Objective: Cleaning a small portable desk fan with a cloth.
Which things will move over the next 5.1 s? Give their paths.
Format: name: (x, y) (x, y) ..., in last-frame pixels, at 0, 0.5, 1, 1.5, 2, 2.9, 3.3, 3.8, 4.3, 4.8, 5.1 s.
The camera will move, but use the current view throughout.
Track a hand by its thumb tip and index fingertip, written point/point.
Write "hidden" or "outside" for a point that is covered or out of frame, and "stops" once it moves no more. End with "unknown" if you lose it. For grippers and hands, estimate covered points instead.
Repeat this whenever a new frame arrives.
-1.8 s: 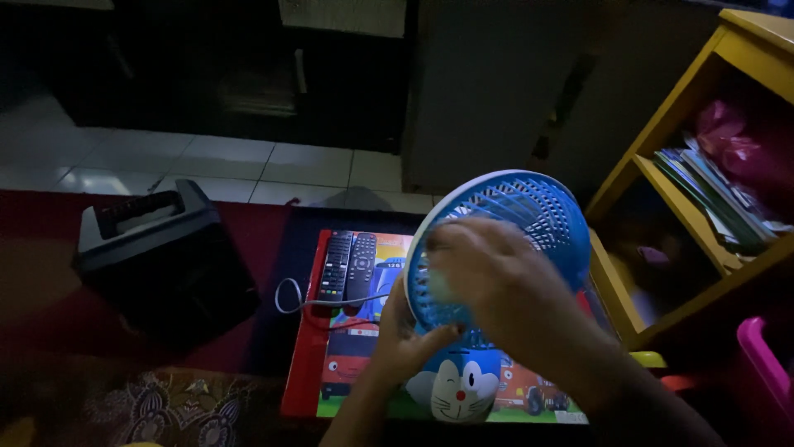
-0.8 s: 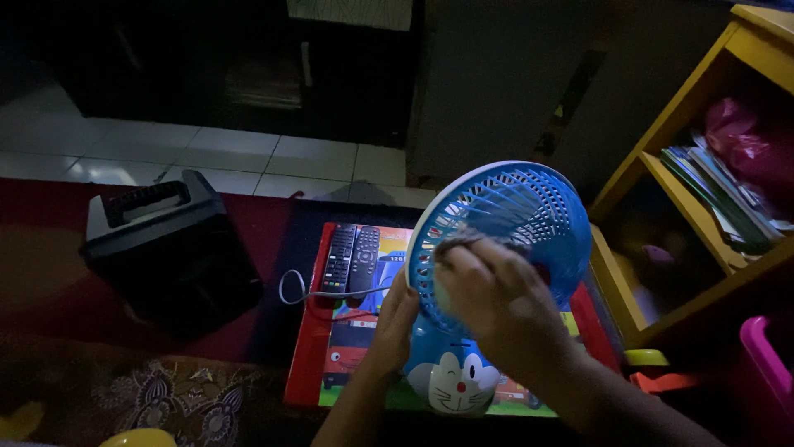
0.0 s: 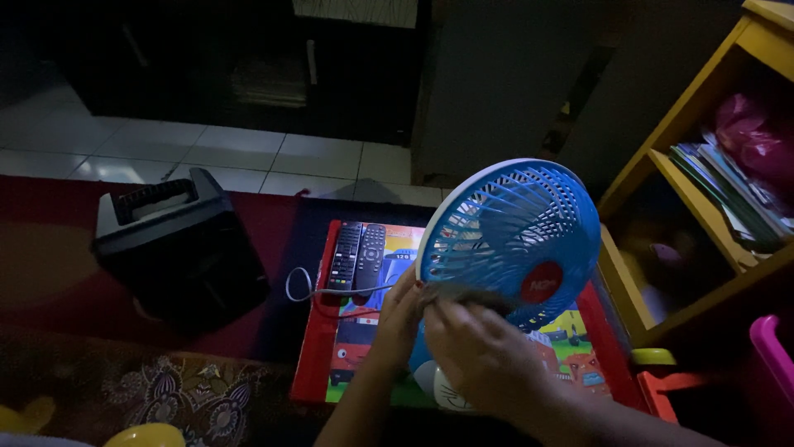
small pale cleaning cloth: (462, 296) (471, 302) (485, 299) (489, 310) (493, 316) (489, 341) (487, 336) (495, 344) (494, 345) (529, 350) (510, 366)
right hand: (438, 343)/(433, 320) (454, 354)/(444, 328) (468, 343)/(462, 325) (463, 369)/(456, 337) (457, 383)/(447, 364) (463, 384)/(458, 368) (463, 375)/(461, 361) (465, 368)/(463, 361) (472, 370)/(469, 359) (524, 351)/(534, 342) (502, 364)/(518, 350)

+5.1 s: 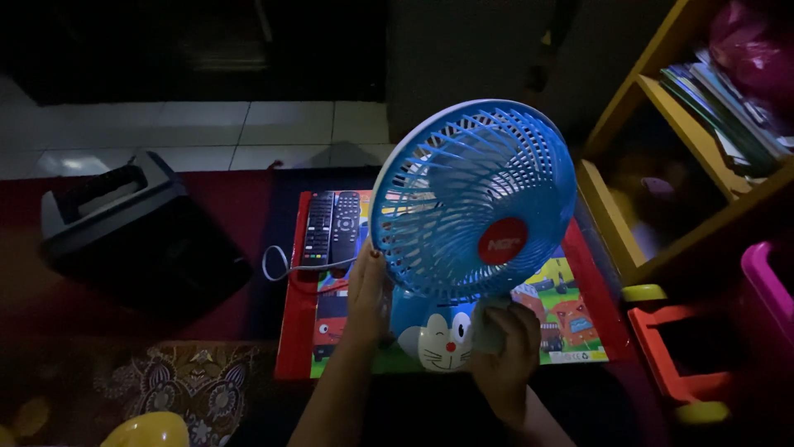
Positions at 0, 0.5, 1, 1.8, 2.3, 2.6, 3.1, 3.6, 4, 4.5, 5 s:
small pale cleaning cloth: (489, 325) (481, 327) (466, 327) (459, 330) (451, 330) (434, 329) (428, 330) (446, 332) (445, 329) (448, 327) (494, 326)
right hand: (481, 325)/(496, 309) (476, 326)/(485, 310) (466, 325)/(477, 309) (464, 330)/(471, 315) (459, 337)/(466, 314) (447, 334)/(455, 317) (448, 337)/(443, 308) (450, 338)/(448, 314) (449, 337)/(452, 311) (458, 340)/(457, 310) (484, 321)/(497, 312)

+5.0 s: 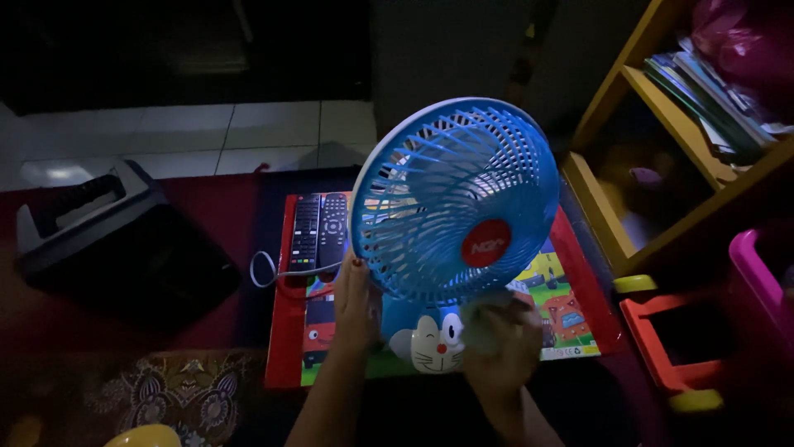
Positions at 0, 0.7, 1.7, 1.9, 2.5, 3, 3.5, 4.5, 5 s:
small pale cleaning cloth: (484, 323) (469, 327) (523, 286) (512, 299) (545, 267) (545, 266) (545, 271) (553, 254) (551, 252)
right hand: (474, 318)/(487, 309) (475, 320)/(481, 309) (515, 286)/(528, 275) (506, 295)/(517, 290) (533, 266)/(548, 253) (546, 259)/(552, 251) (533, 258)/(553, 252) (540, 244)/(563, 222) (537, 251)/(553, 223)

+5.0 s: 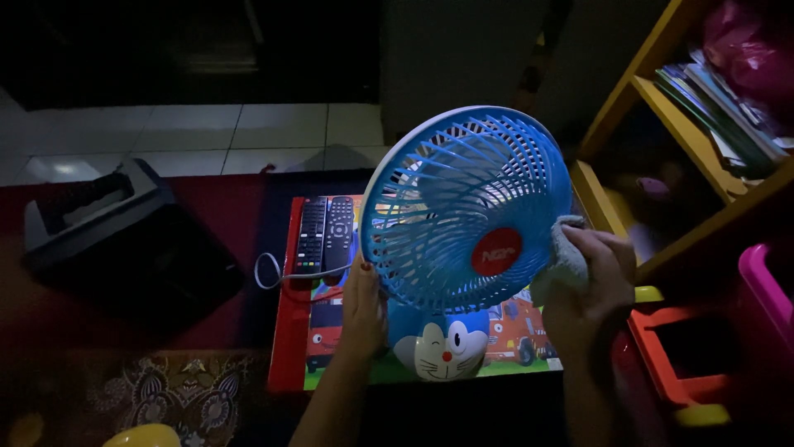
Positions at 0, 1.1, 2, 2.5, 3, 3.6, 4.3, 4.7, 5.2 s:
small pale cleaning cloth: (563, 258) (574, 174) (569, 190) (542, 124) (558, 156) (560, 172) (516, 160) (456, 144) (507, 183)
left hand: (367, 261)/(389, 244) (369, 264)/(389, 242) (373, 259)/(393, 243) (376, 261)/(394, 240) (375, 259)/(391, 231) (380, 260)/(394, 232) (379, 256)/(395, 230) (377, 256)/(396, 231) (383, 259)/(398, 230)
right hand: (549, 256)/(567, 230) (559, 181)/(568, 154) (569, 210)/(569, 160) (527, 129)/(529, 101) (551, 163)/(548, 125) (552, 178)/(557, 138) (527, 178)/(512, 133) (470, 166)/(453, 123) (513, 210)/(506, 157)

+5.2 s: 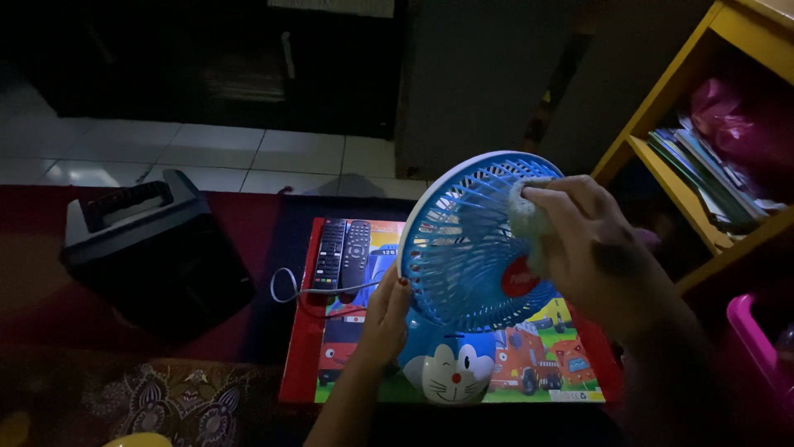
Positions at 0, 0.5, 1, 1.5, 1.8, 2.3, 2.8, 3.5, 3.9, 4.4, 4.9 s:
small pale cleaning cloth: (527, 217) (493, 208) (447, 225) (458, 236) (456, 240) (439, 249) (447, 268) (442, 309) (439, 319) (505, 293) (506, 302)
right hand: (530, 241)/(528, 195) (516, 240)/(490, 196) (455, 257)/(439, 227) (466, 268)/(450, 239) (473, 272)/(453, 247) (431, 296)/(422, 270) (459, 315)/(441, 289) (434, 351)/(425, 329) (438, 361)/(425, 332) (517, 308)/(502, 296) (516, 326)/(509, 304)

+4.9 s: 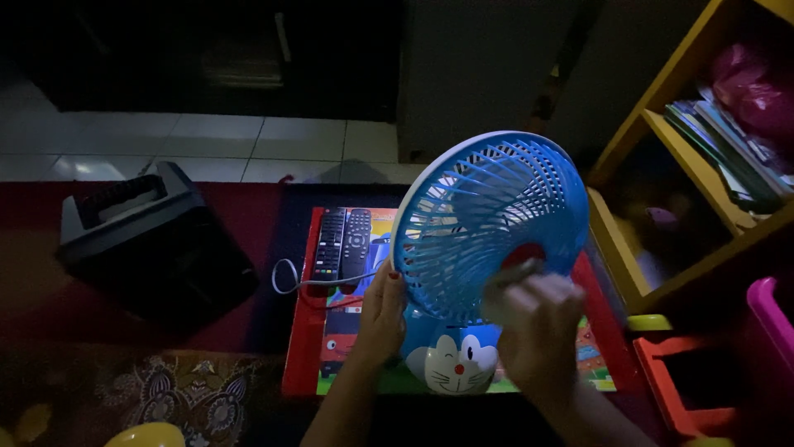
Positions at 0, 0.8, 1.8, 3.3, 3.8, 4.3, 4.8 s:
small pale cleaning cloth: (505, 291) (547, 257) (507, 336) (535, 319) (547, 312) (537, 319) (540, 315)
right hand: (517, 315)/(508, 293) (545, 262)/(547, 244) (501, 341)/(497, 334) (531, 313)/(542, 307) (539, 300)/(557, 295) (530, 313)/(536, 308) (525, 310)/(545, 309)

